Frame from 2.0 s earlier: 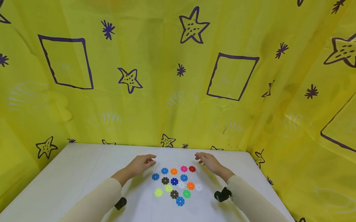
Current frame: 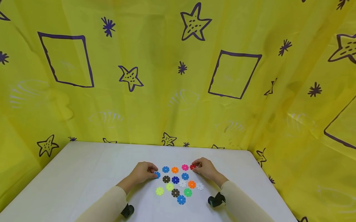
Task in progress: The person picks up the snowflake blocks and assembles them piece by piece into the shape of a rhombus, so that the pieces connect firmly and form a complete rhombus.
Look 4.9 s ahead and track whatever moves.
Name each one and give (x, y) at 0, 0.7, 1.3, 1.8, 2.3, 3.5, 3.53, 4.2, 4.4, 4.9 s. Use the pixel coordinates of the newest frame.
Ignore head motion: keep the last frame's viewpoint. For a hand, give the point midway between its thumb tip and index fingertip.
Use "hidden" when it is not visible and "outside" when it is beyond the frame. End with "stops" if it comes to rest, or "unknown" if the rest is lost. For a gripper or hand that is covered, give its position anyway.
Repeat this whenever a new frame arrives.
light blue snowflake block: (157, 175) (156, 175) (155, 174) (153, 175) (149, 177) (151, 190) (152, 190) (155, 197) (157, 198) (161, 200)
red snowflake block: (193, 167) (194, 167) (196, 168) (200, 171) (203, 175) (202, 184) (202, 184) (200, 190) (199, 190) (190, 195)
left hand: (160, 175) (159, 176) (158, 174) (155, 174) (152, 177) (153, 189) (154, 190) (158, 196) (160, 196) (164, 198)
right hand: (195, 168) (197, 168) (199, 168) (203, 171) (206, 175) (205, 185) (205, 186) (203, 191) (202, 192) (193, 196)

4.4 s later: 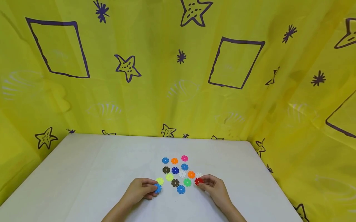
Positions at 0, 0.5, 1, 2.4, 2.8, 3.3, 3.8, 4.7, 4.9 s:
light blue snowflake block: (157, 189) (161, 191) (166, 192) (169, 187) (170, 190) (171, 192) (171, 194) (168, 193) (167, 193)
red snowflake block: (199, 181) (190, 186) (184, 190) (176, 186) (177, 188) (177, 191) (176, 191) stops
left hand: (160, 187) (164, 189) (168, 190) (173, 186) (173, 189) (174, 191) (174, 192) (172, 191) (171, 191)
right hand: (201, 183) (193, 187) (186, 191) (179, 188) (178, 190) stops

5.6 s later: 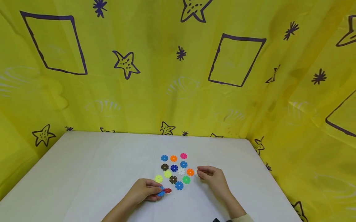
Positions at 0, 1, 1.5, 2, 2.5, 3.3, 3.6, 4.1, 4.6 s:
white snowflake block: (197, 173) (198, 173) (198, 173) (199, 173) (199, 177) (194, 182) (191, 184) (186, 187) (182, 189)
right hand: (199, 172) (201, 174) (201, 175) (202, 174) (203, 176) (198, 180) (194, 183) (188, 186) (185, 188)

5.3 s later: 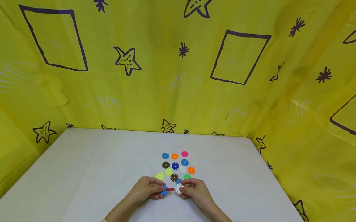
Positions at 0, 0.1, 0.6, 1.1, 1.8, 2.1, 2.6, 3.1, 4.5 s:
light blue snowflake block: (164, 191) (164, 191) (164, 191) (164, 191) (164, 191) (164, 192) (165, 192) (165, 192) (163, 199)

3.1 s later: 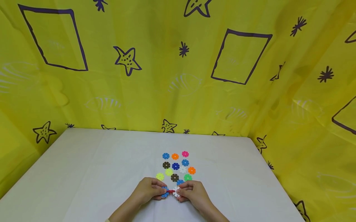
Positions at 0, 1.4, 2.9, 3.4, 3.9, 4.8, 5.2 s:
light blue snowflake block: (165, 192) (163, 199) (162, 203) (160, 202) (159, 203) stops
red snowflake block: (171, 192) (170, 195) (168, 198) (167, 197) stops
right hand: (179, 191) (179, 190) (177, 190) (176, 191) (175, 192) (195, 173) (197, 168)

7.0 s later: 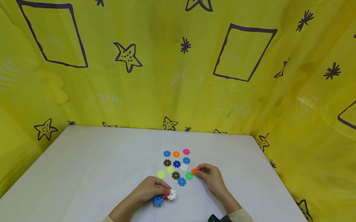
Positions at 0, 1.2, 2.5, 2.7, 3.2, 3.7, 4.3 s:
light blue snowflake block: (158, 200) (158, 200) (158, 199) (159, 197) (159, 201) (161, 210) (161, 216)
red snowflake block: (165, 196) (165, 196) (165, 196) (165, 194) (166, 199) (167, 203) (166, 208)
orange snowflake block: (195, 171) (180, 192) (178, 194) (179, 192) (179, 192) (179, 194) (175, 194)
right hand: (198, 172) (181, 193) (178, 194) (179, 192) (181, 191) (180, 192) (180, 187)

